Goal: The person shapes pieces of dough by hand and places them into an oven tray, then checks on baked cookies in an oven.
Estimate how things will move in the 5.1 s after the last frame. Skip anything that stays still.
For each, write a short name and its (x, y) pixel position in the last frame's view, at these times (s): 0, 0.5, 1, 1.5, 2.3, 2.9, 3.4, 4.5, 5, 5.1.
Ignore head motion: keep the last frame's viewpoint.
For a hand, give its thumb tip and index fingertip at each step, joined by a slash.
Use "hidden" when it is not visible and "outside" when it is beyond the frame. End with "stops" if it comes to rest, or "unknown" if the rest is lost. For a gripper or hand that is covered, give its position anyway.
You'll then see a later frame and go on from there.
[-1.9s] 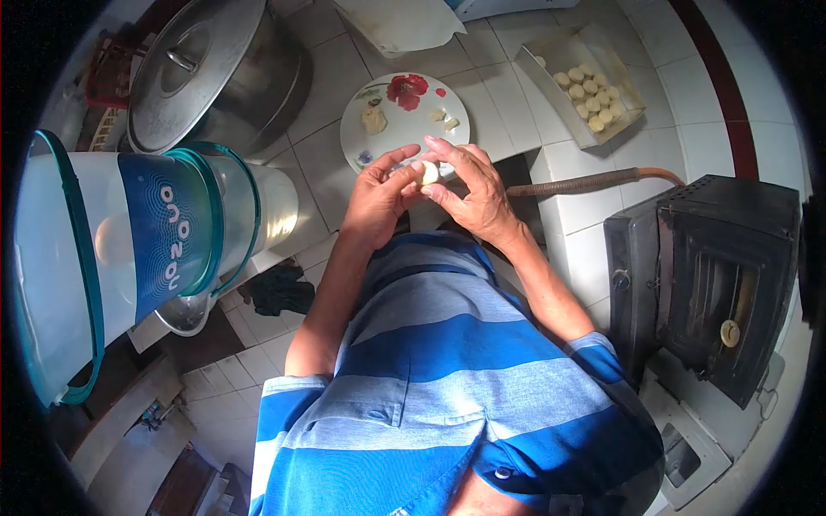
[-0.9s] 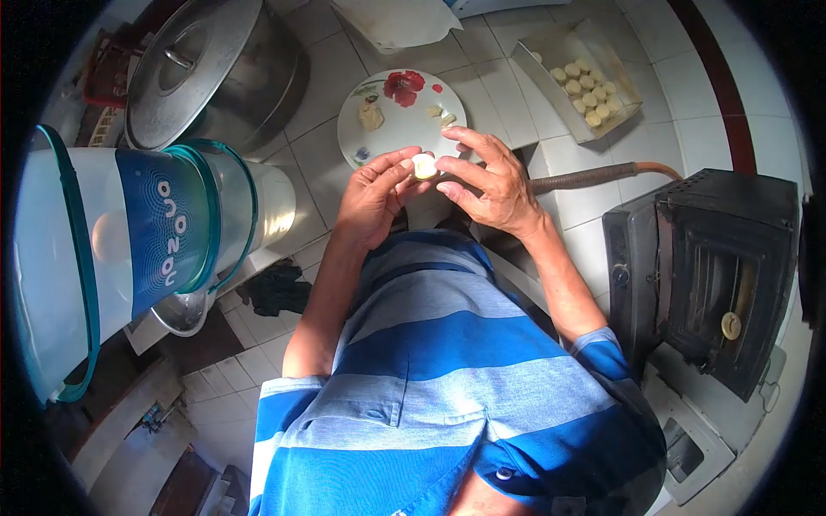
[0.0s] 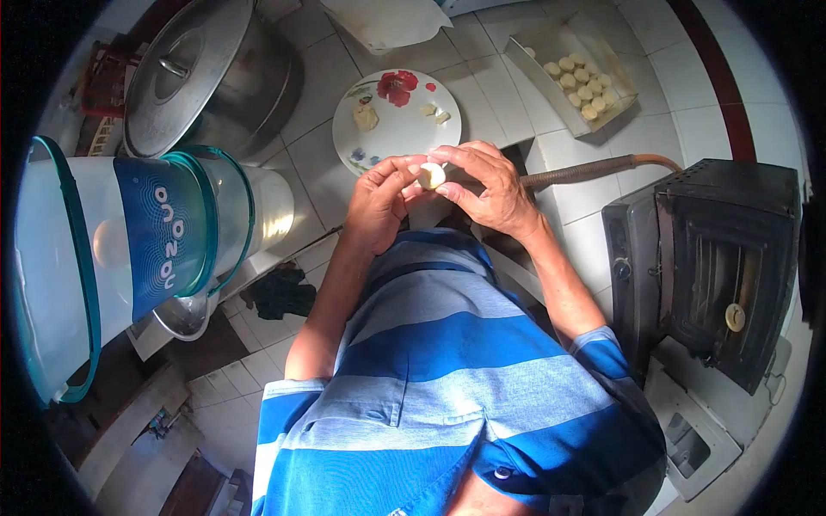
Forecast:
round pale dough ball: (431, 175) (425, 173) (433, 178) (435, 176) (422, 164) (394, 132) hidden (409, 143) (384, 137) (383, 138)
left hand: (414, 169)/(423, 161) (414, 174)/(418, 158) (425, 180)/(430, 163) (415, 172)/(423, 161) (401, 166)/(416, 155) (353, 155)/(351, 148) (362, 136)/(352, 116) (365, 149)/(363, 133) (370, 143)/(381, 131) (364, 144)/(376, 131)
right hand: (443, 188)/(433, 157) (436, 187)/(434, 144) (441, 176)/(436, 165) (434, 197)/(428, 158) (425, 185)/(421, 143) (389, 131)/(387, 113) (370, 111)/(371, 105) (409, 156)/(403, 125) (390, 145)/(397, 105) (390, 148)/(393, 101)

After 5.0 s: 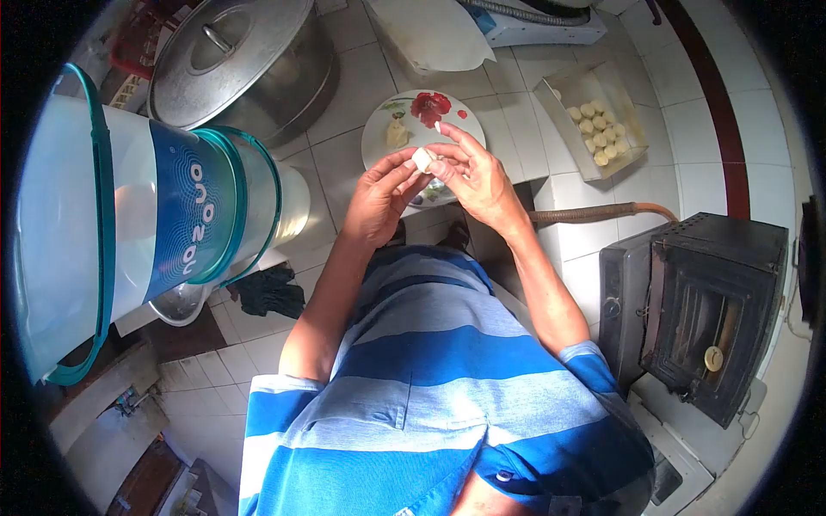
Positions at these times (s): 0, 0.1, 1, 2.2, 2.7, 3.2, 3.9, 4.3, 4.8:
round pale dough ball: (422, 159) (423, 159) (429, 163) (432, 158) (430, 162) (445, 173) (443, 168) (447, 168) (450, 171)
left hand: (408, 162)/(419, 151) (403, 161)/(414, 151) (412, 165)/(420, 155) (424, 163)/(425, 149) (423, 165)/(422, 148) (443, 188)/(441, 155) (428, 170)/(437, 158) (429, 171)/(438, 158) (436, 173)/(443, 157)
right hand: (430, 168)/(439, 129) (431, 172)/(439, 126) (436, 169)/(444, 133) (452, 192)/(443, 158) (441, 198)/(441, 161) (447, 177)/(455, 142) (456, 193)/(452, 172) (463, 200)/(455, 176) (454, 184)/(460, 163)

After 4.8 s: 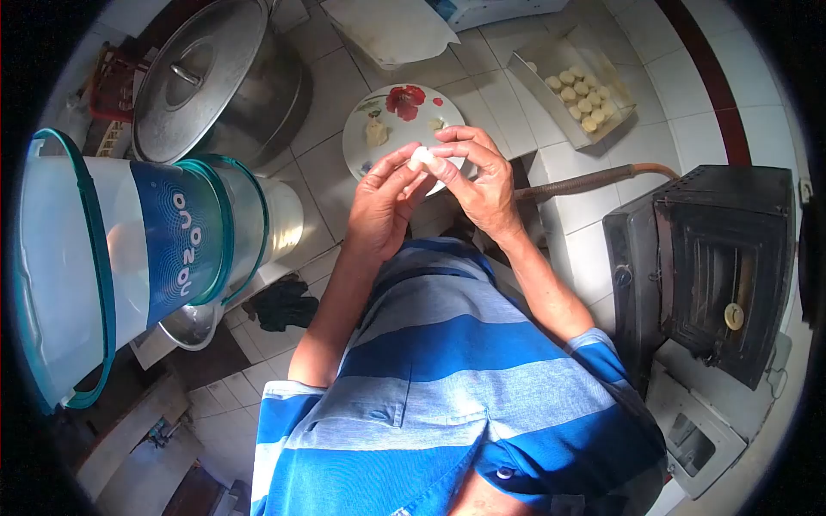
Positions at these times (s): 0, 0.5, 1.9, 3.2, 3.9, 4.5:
round pale dough ball: (423, 159) (422, 160) (430, 168) (440, 177) stops
left hand: (409, 162)/(416, 146) (404, 163)/(414, 150) (419, 171)/(427, 160) (420, 176)/(426, 164) (421, 172)/(424, 152) (415, 176)/(426, 164)
right hand: (428, 170)/(431, 148) (435, 179)/(431, 157) (437, 176)/(444, 165) (443, 186)/(449, 175) (439, 191)/(442, 141) (438, 196)/(441, 143)

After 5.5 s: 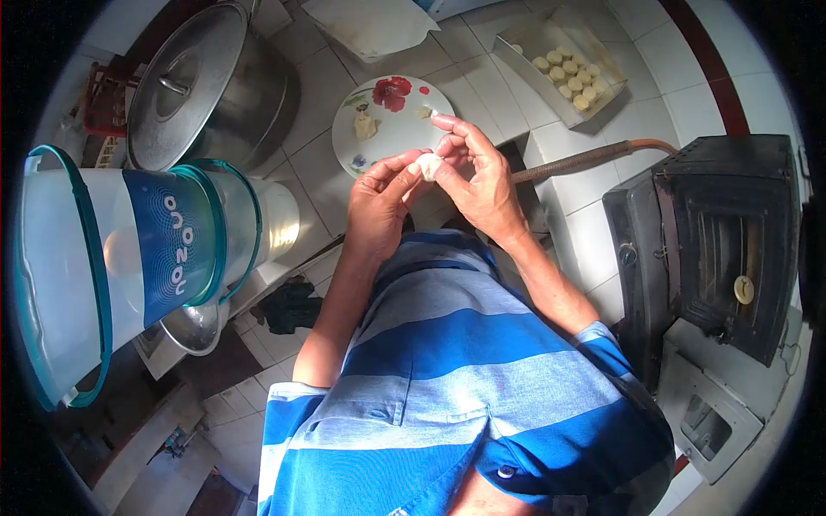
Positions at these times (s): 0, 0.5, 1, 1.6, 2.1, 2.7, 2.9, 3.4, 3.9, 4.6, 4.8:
round pale dough ball: (429, 165) (421, 158) (416, 160) (421, 157) (419, 156) (428, 162) (427, 168) (430, 173) (433, 173) (449, 155) (454, 152)
left hand: (412, 167)/(420, 154) (398, 160)/(407, 148) (398, 163)/(405, 148) (404, 162)/(408, 148) (397, 159)/(408, 144) (413, 168)/(421, 149) (425, 175)/(419, 144) (413, 173)/(421, 155) (416, 174)/(429, 156) (433, 160)/(439, 144) (442, 158)/(444, 141)
right hand: (429, 161)/(434, 123) (428, 175)/(426, 147) (422, 179)/(422, 133) (436, 168)/(432, 152) (442, 176)/(439, 150) (437, 180)/(442, 125) (438, 188)/(435, 137) (436, 193)/(439, 138) (440, 192)/(441, 143) (470, 184)/(462, 162) (473, 179)/(463, 156)

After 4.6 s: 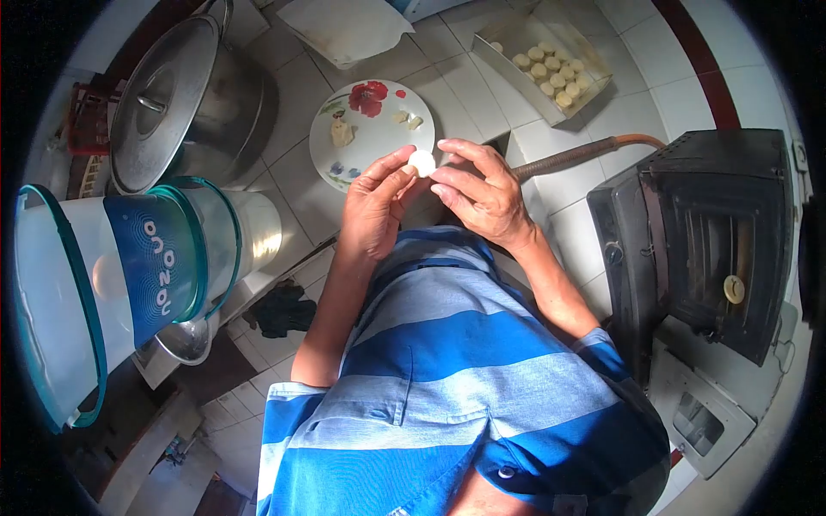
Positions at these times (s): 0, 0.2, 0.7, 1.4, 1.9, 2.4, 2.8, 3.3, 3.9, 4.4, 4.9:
round pale dough ball: (422, 163) (427, 160) (437, 154) (535, 57) (507, 40) stops
small dough piece: (400, 116) (400, 116) (400, 116) (400, 116) (400, 116) (400, 116) (396, 113) (369, 148) hidden hidden hidden
left hand: (406, 169)/(412, 151) (414, 167)/(417, 148) (436, 161)/(427, 141) (380, 151)/(387, 145) (357, 175)/(362, 166) (350, 163)/(356, 157) (336, 171)/(342, 164) (376, 179)/(360, 152) (414, 174)/(414, 146) (551, 310)/(552, 300) (586, 345)/(583, 325)
right hand: (444, 192)/(433, 171) (447, 187)/(435, 165) (451, 170)/(451, 131) (534, 62)/(540, 49) (507, 41)/(507, 26) (427, 115)/(418, 105) (404, 117)/(393, 111) (383, 151)/(374, 140) (469, 194)/(470, 178) (589, 361)/(602, 358) (593, 374)/(600, 372)

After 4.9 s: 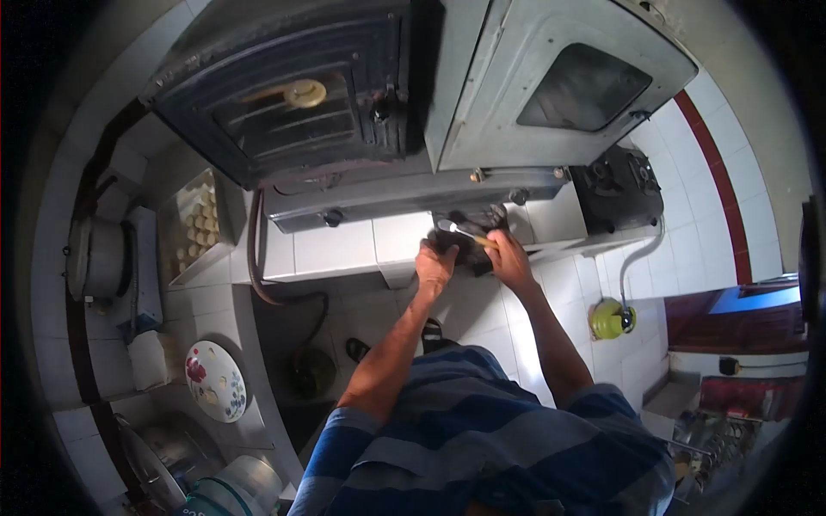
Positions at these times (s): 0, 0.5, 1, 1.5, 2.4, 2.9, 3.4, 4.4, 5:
dark striped pot holder cloth: (465, 243) (394, 279) (284, 329) (316, 319) (356, 299) (268, 212) (243, 178) (232, 195) (217, 212)
small metal spatula with wooden handle: (470, 235) (461, 174) (429, 97) (423, 89) (366, 140) (308, 59) (318, 105) (390, 57) (362, 59)
black oven door with glass window: (287, 114) (287, 114) (279, 116) (263, 123) (103, 217) stops
metal tray of baked cookies: hidden hidden hidden hidden (262, 73) (248, 80) (239, 100) (271, 119) (267, 123)
left hand: (456, 247)/(436, 244) (367, 283)/(386, 274) (260, 322)/(280, 309) (289, 309)/(315, 297) (329, 294)/(360, 279) (247, 215)/(279, 178) (223, 177)/(254, 134) (226, 179)/(246, 167) (223, 191)/(245, 178)
right hand: (489, 248)/(492, 237) (448, 199)/(449, 186) (390, 105)/(395, 118) (389, 121)/(399, 121) (404, 172)/(399, 146) (347, 77)/(333, 58) (361, 119)/(350, 98) (464, 68)/(436, 53) (430, 60)/(398, 50)

